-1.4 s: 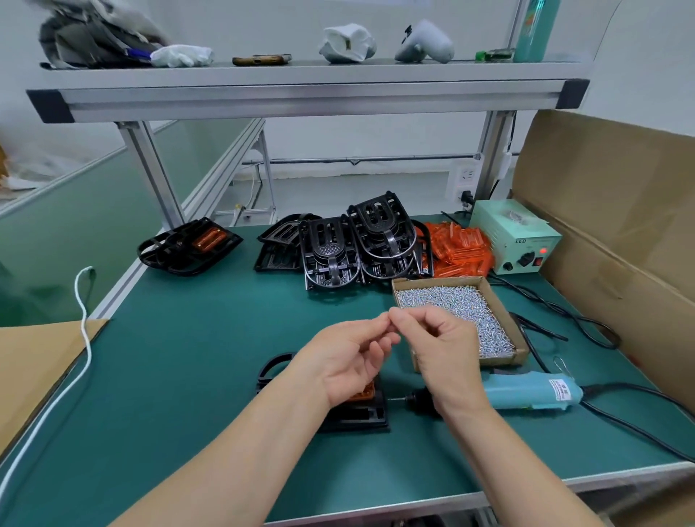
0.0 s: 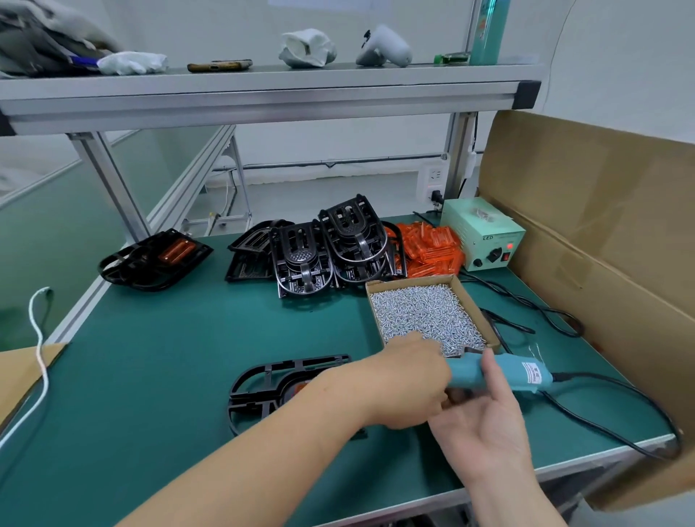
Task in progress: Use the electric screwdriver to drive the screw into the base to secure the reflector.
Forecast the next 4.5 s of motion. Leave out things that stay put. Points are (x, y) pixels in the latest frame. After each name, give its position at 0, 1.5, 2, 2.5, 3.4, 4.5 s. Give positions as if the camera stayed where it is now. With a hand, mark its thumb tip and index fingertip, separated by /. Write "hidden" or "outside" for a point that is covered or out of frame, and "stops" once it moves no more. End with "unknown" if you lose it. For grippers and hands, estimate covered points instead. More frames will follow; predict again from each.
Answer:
teal electric screwdriver: (478, 373) (479, 275) (476, 284) (476, 278) (462, 269) (416, 252)
small silver screw: hidden (356, 371) (353, 371) (350, 350) (351, 348) (339, 356)
left hand: (445, 382)/(425, 383) (352, 375)/(352, 380) (346, 365)/(349, 375) (343, 349)/(350, 349) (339, 351)/(343, 349) (334, 444)/(318, 348)
right hand: (476, 343)/(460, 342) (442, 246)/(456, 264) (442, 254)/(456, 268) (450, 252)/(457, 262) (435, 242)/(448, 256) (384, 236)/(397, 247)

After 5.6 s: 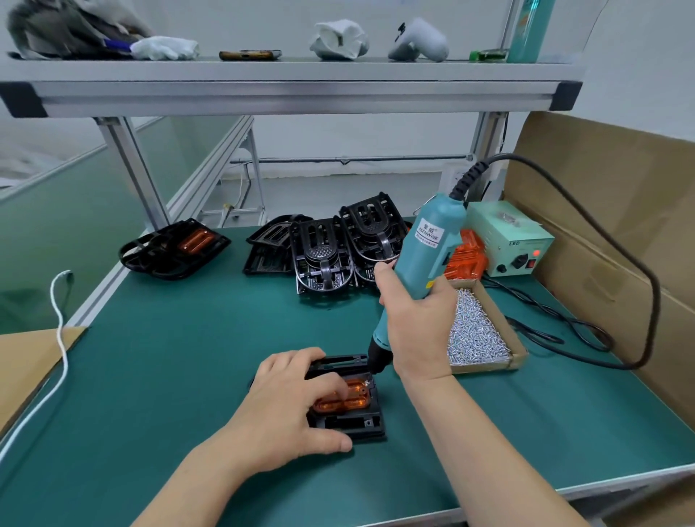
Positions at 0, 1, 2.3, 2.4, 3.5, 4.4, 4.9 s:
teal electric screwdriver: (415, 274) (354, 277) (494, 313) (506, 319) (497, 321) (468, 290) (449, 285)
small silver screw: hidden hidden hidden hidden hidden (372, 336) (352, 334)
left hand: (351, 444)/(344, 386) (350, 443)/(346, 390) (354, 437)/(344, 397) (355, 438)/(344, 387) (424, 316)/(430, 323) (365, 340)/(370, 333) (349, 344)/(351, 335)
right hand: (380, 262)/(388, 279) (323, 290)/(346, 303) (492, 273)/(490, 288) (502, 280)/(496, 294) (495, 283)/(490, 297) (461, 252)/(462, 264) (440, 248)/(445, 261)

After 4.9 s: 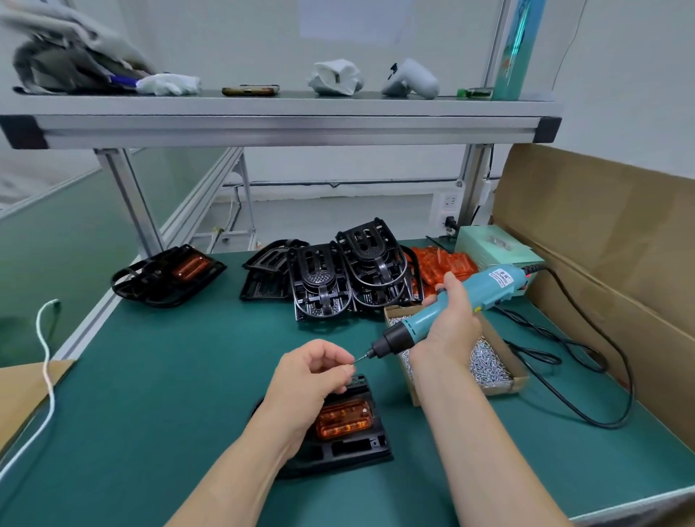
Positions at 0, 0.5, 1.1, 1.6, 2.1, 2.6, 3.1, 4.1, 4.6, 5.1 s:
teal electric screwdriver: (448, 310) (435, 311) (426, 316) (419, 317) (403, 304) (400, 290) (372, 285) (279, 306) stops
small silver screw: (355, 362) (340, 366) (340, 363) (328, 372) (321, 373) (319, 377) (323, 396) hidden hidden hidden
left hand: (352, 372)/(354, 363) (340, 376)/(339, 366) (329, 372)/(337, 374) (321, 382)/(337, 358) (313, 386)/(329, 355) (339, 391)/(317, 348) (327, 466)/(299, 363) (332, 467)/(317, 401) (331, 466)/(318, 396) (331, 463)/(316, 390)
right hand: (439, 274)/(444, 286) (426, 276)/(432, 289) (418, 281)/(420, 294) (408, 283)/(412, 296) (391, 274)/(396, 286) (381, 262)/(391, 271) (342, 263)/(354, 278) (246, 317)/(273, 327) (251, 322)/(276, 326) (249, 327)/(266, 335)

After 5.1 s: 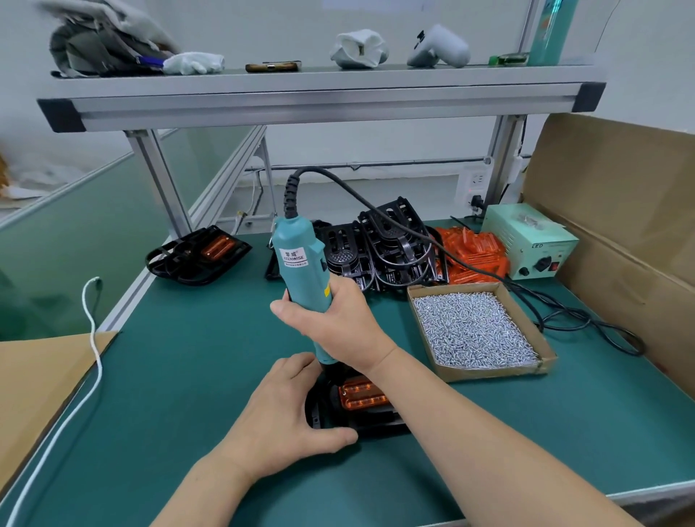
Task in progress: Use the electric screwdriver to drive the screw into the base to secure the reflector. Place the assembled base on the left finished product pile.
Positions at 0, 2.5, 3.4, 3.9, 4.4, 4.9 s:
teal electric screwdriver: (308, 286) hidden (526, 319) (534, 318) (497, 320) (464, 322)
black base with orange reflector: (344, 400) hidden (222, 256) (218, 264) stops
black plastic base: (345, 253) (345, 253) (345, 253) (352, 252) (334, 241) (337, 297)

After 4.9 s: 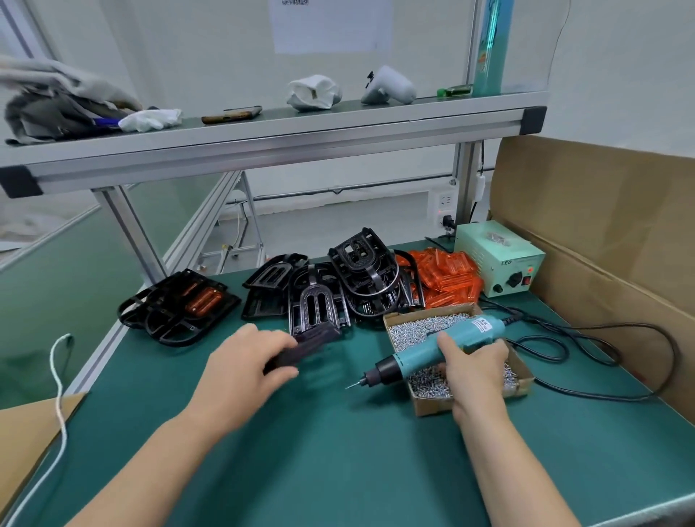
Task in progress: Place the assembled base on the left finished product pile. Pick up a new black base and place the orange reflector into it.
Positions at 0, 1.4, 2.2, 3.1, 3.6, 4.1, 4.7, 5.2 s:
black plastic base: (291, 348) (291, 411) (292, 415) (303, 445) (303, 447) (302, 446) (295, 445) (301, 447)
orange reflector: hidden hidden hidden (320, 342) (316, 384) (321, 432) (319, 438) (320, 439)
left hand: (296, 374)/(295, 353) (294, 443)/(297, 441) (295, 443)/(296, 446) (300, 477)/(307, 474) (304, 482)/(294, 460) (304, 479)/(276, 402) (304, 477)/(303, 437) (303, 479)/(303, 439)
right hand: (438, 332)/(479, 336) (454, 296)/(467, 277) (470, 268)/(460, 259) (324, 336)/(313, 332) (315, 375)/(307, 373) (318, 406)/(313, 407) (326, 414)/(320, 419) (336, 427)/(334, 437)

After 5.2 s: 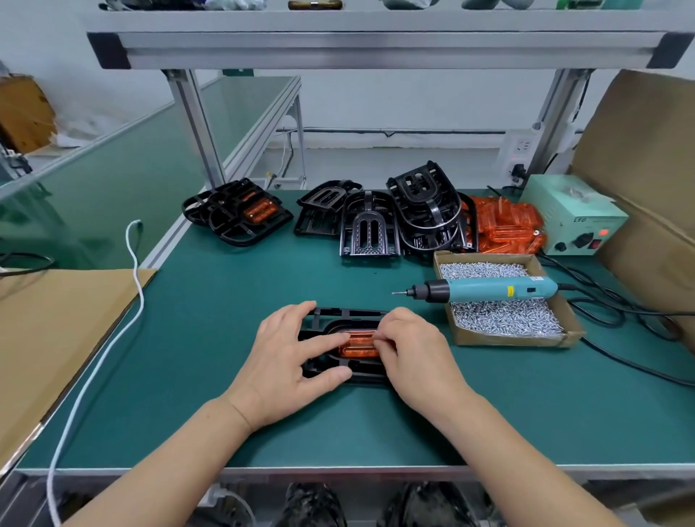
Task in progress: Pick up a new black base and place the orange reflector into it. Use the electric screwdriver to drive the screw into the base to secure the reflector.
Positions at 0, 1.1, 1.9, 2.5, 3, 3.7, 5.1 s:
teal electric screwdriver: (483, 289) (488, 287) (516, 258) (524, 265) (546, 250) (561, 235) (554, 233)
orange reflector: (359, 344) (376, 344) (379, 347) (378, 349) (378, 347) (402, 343) (402, 343)
left hand: (346, 368)/(346, 339) (385, 367)/(396, 333) (389, 342)/(392, 342) (387, 342)/(385, 343) (391, 342)/(391, 327) (479, 297)/(482, 286) (440, 274)/(437, 265)
right hand: (379, 335)/(375, 343) (476, 270)/(493, 280) (539, 229)/(504, 240) (544, 233)/(508, 243) (550, 216)/(530, 227) (556, 202)/(550, 216) (553, 200)/(542, 214)

